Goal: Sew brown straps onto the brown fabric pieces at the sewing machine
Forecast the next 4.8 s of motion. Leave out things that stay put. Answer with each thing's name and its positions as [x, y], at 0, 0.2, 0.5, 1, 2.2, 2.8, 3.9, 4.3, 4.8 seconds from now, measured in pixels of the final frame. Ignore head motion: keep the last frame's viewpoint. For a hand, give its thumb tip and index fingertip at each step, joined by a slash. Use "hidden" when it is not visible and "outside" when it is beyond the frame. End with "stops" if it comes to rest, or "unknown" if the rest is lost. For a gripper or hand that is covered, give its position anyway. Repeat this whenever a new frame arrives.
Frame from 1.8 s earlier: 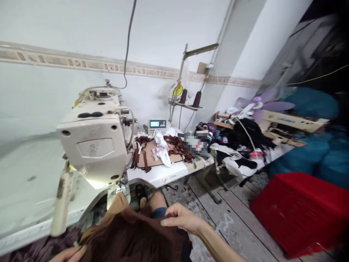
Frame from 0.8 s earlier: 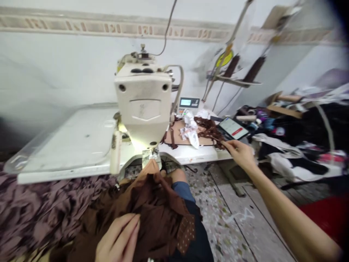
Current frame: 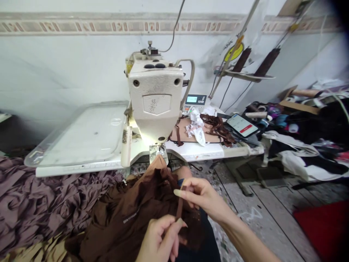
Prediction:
brown fabric garment piece: [147, 207] [147, 207] [144, 207] [156, 208] [161, 207] [152, 208] [161, 214] [167, 214] [164, 215]
brown strap: [181, 206] [175, 203] [167, 200] [166, 191] [170, 183] [163, 181] [166, 147] stops
left hand: [179, 221]/[187, 233] [172, 215]/[175, 221] [161, 179]/[161, 165] [166, 180]/[162, 168] [157, 170]/[164, 157] [151, 172]/[145, 166] [155, 175]/[157, 164] [164, 178]/[166, 162] [163, 174]/[165, 159]
right hand: [175, 194]/[183, 199] [172, 187]/[176, 192] [163, 213]/[169, 217] [163, 168]/[164, 175] [169, 168]/[169, 179] [165, 180]/[167, 190] [164, 147]/[164, 149] [163, 143]/[161, 143] [161, 139]/[163, 139]

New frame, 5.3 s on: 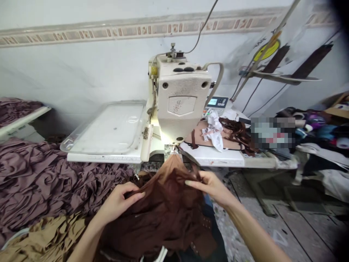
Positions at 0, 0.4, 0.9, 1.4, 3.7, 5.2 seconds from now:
brown fabric garment piece: [166, 211] [171, 208] [173, 228] [178, 213] [172, 197] [178, 208]
brown strap: [191, 162] [206, 171] hidden hidden hidden hidden
brown strap: hidden hidden hidden hidden [196, 212] [181, 178]
left hand: [143, 193]/[141, 198] [136, 184]/[130, 186] [171, 194]/[168, 202] [169, 176]/[181, 169] [194, 219]/[196, 229] [173, 175]/[180, 165]
right hand: [188, 185]/[190, 187] [209, 191]/[221, 200] [174, 198]/[176, 192] [176, 158]/[180, 164] [200, 204]/[200, 203] [173, 155]/[177, 158]

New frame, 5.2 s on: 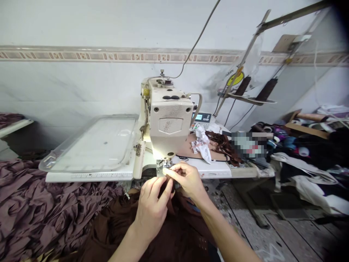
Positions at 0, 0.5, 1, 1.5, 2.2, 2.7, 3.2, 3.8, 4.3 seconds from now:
brown fabric garment piece: [172, 229] [171, 229] [170, 225] [172, 225] [164, 230] [172, 235] [177, 228] [177, 230] [157, 230]
brown strap: [174, 194] [176, 200] [175, 196] [171, 198] [177, 184] [173, 178] [172, 160] [176, 167] [179, 174]
left hand: [165, 191]/[172, 180] [164, 187]/[173, 175] [167, 185]/[172, 174] [160, 191]/[169, 177] [165, 186]/[161, 196] [171, 194]/[173, 188] [169, 196]/[172, 181] [169, 192]/[172, 176] [134, 196]/[135, 199]
right hand: [165, 170]/[169, 173] [176, 184]/[174, 193] [176, 180]/[173, 190] [179, 180]/[177, 187] [171, 192]/[175, 184] [173, 168]/[174, 171] [171, 157]/[169, 157] [167, 153]/[167, 153] [178, 186]/[175, 186]

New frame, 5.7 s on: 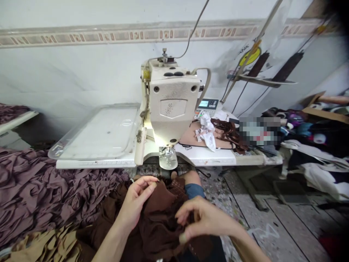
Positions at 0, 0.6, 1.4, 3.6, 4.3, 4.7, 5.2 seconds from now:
brown fabric garment piece: [158, 218] [166, 225] [172, 211] [182, 216] [173, 216] [178, 225] [173, 233]
left hand: [156, 184]/[157, 182] [163, 193]/[164, 189] [168, 179]/[174, 170] [173, 210]/[173, 200] [173, 185]/[172, 183] [184, 204]/[184, 196] [175, 218]/[178, 215]
right hand: [181, 241]/[177, 224] [171, 185]/[175, 194] [173, 167]/[166, 163] [226, 182]/[228, 181] [187, 190]/[184, 185] [192, 206]/[187, 199] [183, 227]/[172, 216]

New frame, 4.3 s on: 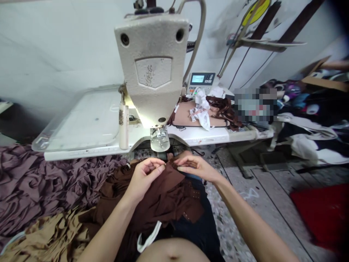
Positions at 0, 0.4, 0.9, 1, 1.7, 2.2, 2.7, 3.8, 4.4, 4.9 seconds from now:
brown fabric garment piece: [166, 195] [170, 202] [166, 209] [167, 206] [165, 203] [164, 206] [166, 206] [163, 203] [171, 198] [167, 204]
left hand: [165, 167]/[165, 165] [176, 183]/[176, 176] [167, 197]/[170, 194] [166, 190]/[167, 185] [172, 178]/[175, 180] [171, 181]/[175, 178] [171, 181]/[176, 179] [164, 177]/[166, 173] [205, 202]/[192, 179] [176, 188]/[171, 167]
right hand: [180, 170]/[176, 166] [184, 184]/[180, 178] [175, 203]/[165, 195] [173, 193]/[176, 192] [165, 170]/[174, 174] [165, 173]/[171, 178] [166, 170]/[170, 177] [167, 169]/[172, 174] [182, 182]/[181, 181] [167, 173]/[173, 177]

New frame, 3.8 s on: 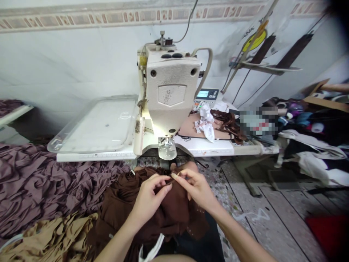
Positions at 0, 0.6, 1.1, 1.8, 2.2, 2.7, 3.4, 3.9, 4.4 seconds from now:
brown fabric garment piece: [169, 211] [177, 207] [174, 212] [163, 197] [171, 194] [172, 198] [175, 194] [167, 192] [170, 192]
left hand: [170, 185]/[172, 181] [212, 213]/[198, 188] [183, 196]/[178, 175] [157, 161]/[159, 161] [170, 170]/[176, 160] [172, 168]/[175, 158] [175, 162]/[176, 150] [155, 158]/[153, 150] [163, 167]/[165, 171]
right hand: [174, 177]/[178, 182] [189, 191]/[188, 190] [175, 180]/[180, 185] [168, 153]/[169, 155] [171, 151]/[168, 153] [179, 160]/[173, 150] [182, 153]/[181, 158] [181, 175]/[186, 177] [182, 158]/[175, 158]

